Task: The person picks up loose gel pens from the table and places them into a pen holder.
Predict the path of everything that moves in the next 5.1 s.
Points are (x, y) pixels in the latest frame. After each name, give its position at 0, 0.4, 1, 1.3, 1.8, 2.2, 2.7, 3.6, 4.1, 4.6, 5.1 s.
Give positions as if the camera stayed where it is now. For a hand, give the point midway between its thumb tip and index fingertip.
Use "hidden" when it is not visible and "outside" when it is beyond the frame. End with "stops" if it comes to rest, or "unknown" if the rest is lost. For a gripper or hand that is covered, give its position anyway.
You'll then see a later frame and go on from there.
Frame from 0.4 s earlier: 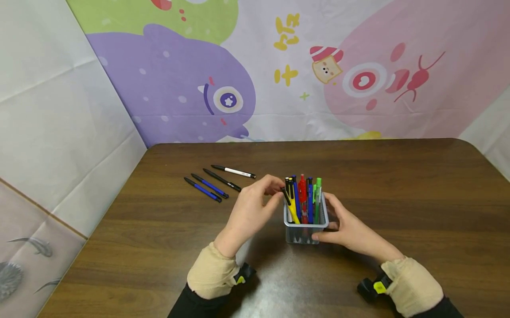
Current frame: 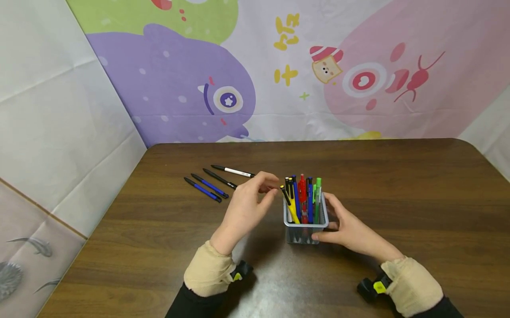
blue gel pen with black grip: (202, 190) (202, 190) (202, 190) (202, 190) (199, 188) (199, 189) (197, 190) (208, 205) (233, 193) (256, 186) (274, 198)
left hand: (274, 184) (251, 179) (226, 196) (223, 198) (218, 201) (216, 201) (214, 201) (215, 173) (228, 164) (233, 162) (259, 171)

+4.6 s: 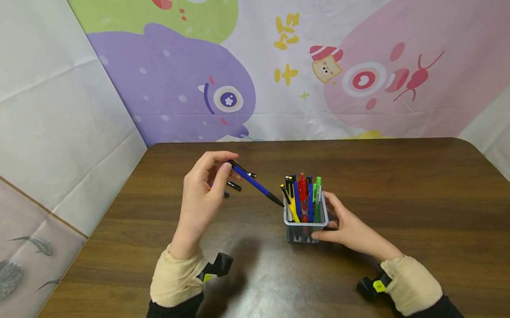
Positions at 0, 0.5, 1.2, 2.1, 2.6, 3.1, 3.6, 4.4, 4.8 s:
blue gel pen with black grip: (256, 184) (275, 196) (287, 207) stops
blue gel pen with black grip: (226, 194) (226, 194) (226, 194) (226, 194) (226, 194) (226, 194) (226, 194) (211, 185) (210, 183)
left hand: (233, 161) (259, 170) (275, 182) (280, 188) (279, 188) (270, 180) (238, 184) (226, 199) (225, 190)

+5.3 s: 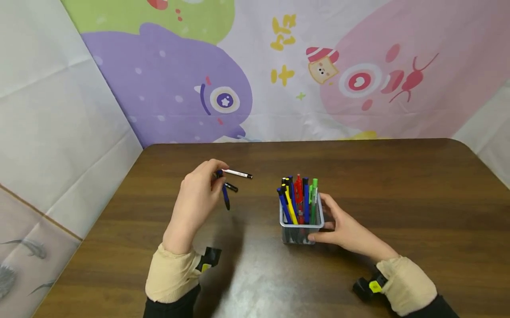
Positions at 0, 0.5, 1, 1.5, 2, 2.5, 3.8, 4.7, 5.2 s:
blue gel pen with black grip: (224, 192) (248, 191) (276, 194) (286, 205) (291, 210) stops
black gel pen: (230, 186) (230, 186) (230, 186) (230, 186) (230, 186) (230, 186) (230, 186) (216, 180) (214, 183)
left hand: (226, 174) (240, 165) (266, 170) (283, 185) (285, 192) (282, 187) (239, 173) (235, 188) (232, 191)

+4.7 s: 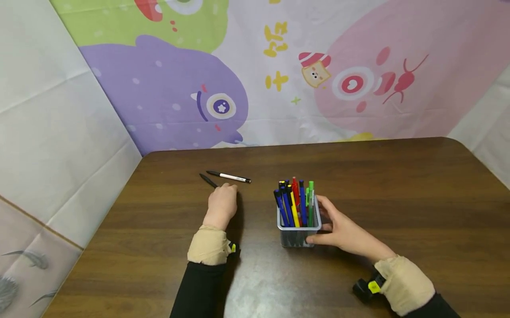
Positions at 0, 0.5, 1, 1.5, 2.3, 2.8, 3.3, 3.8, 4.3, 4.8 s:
black gel pen: (214, 185) (212, 188) (212, 188) (228, 177) (237, 180) (268, 191) (284, 199) (288, 209) (280, 215) (280, 218)
left hand: (233, 192) (230, 195) (231, 197) (233, 178) (231, 152) (254, 163) (276, 176) (283, 194) (276, 188) (252, 177)

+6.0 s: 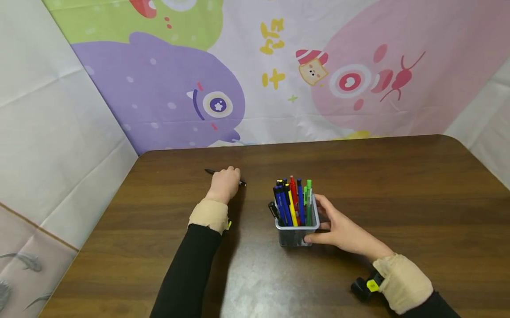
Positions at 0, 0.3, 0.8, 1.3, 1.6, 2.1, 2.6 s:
white gel pen with black grip: (226, 177) (232, 187) (249, 174) (260, 171) (286, 194) (288, 208) hidden
left hand: (235, 177) (240, 183) (246, 174) (251, 157) (279, 170) (282, 185) unknown

